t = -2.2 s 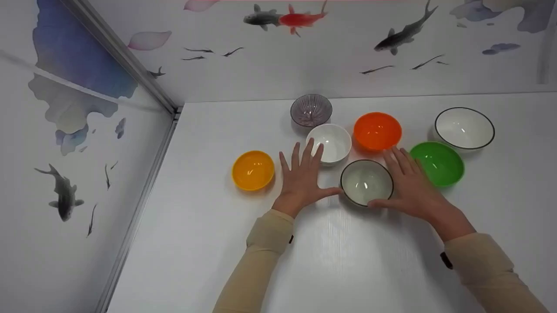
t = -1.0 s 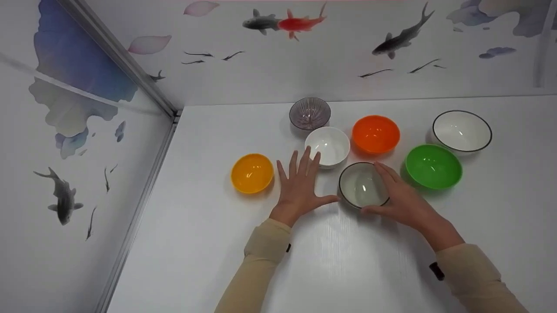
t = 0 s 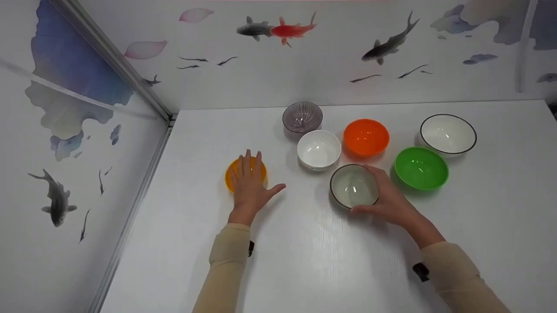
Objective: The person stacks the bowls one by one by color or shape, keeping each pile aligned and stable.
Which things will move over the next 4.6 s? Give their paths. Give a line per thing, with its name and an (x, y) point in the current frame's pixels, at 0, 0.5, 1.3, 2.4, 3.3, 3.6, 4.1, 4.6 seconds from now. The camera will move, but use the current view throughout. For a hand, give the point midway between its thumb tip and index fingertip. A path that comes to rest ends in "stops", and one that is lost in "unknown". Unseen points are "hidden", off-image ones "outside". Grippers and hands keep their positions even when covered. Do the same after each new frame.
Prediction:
yellow plastic bowl: (246, 176) (246, 176) (247, 175) (255, 175) (277, 172) (287, 171) (304, 171) (324, 172)
left hand: (277, 169) (260, 172) (253, 175) (259, 178) (281, 174) (289, 173) (305, 173) (325, 174)

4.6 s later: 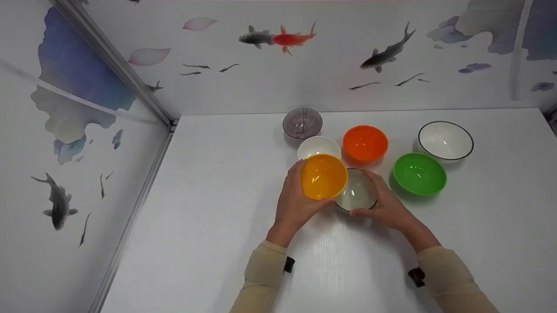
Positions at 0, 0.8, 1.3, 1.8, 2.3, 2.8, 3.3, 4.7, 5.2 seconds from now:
yellow plastic bowl: (324, 177) (350, 185) stops
left hand: (325, 179) (349, 186) (354, 187) (355, 188) (354, 189) (354, 189) (354, 187) (315, 165) (316, 162)

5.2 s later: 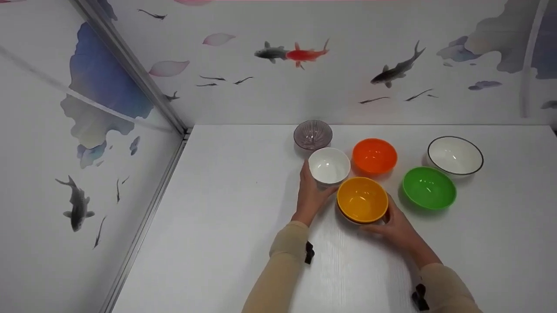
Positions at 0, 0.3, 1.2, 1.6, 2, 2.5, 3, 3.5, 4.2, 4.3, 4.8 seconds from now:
small plain white bowl: (329, 166) (330, 166) (329, 166) (330, 165) (327, 166) (323, 163) (330, 162) (343, 166) (354, 177) (355, 179) (361, 187)
left hand: (326, 173) (326, 173) (327, 171) (329, 169) (329, 169) (324, 167) (329, 166) (342, 169) (349, 180) (350, 181) (357, 188)

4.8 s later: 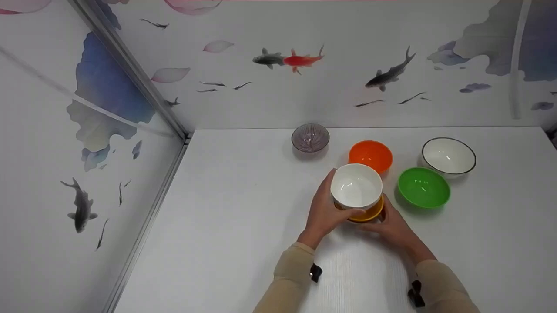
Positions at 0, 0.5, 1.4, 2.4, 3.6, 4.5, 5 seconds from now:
left hand: (353, 188) (356, 192) (356, 197) (355, 198) (346, 186) (313, 167) (302, 158)

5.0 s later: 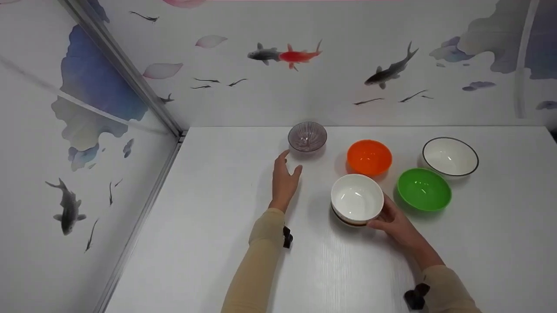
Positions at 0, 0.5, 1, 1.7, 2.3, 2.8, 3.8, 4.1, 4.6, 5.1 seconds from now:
ribbed purple glass bowl: (307, 137) (307, 137) (307, 137) (307, 137) (307, 139) (307, 143) (314, 151) (320, 152) (338, 170) (355, 190)
left hand: (299, 158) (298, 153) (300, 148) (305, 143) (308, 144) (307, 148) (313, 154) (319, 154) (335, 171) (350, 189)

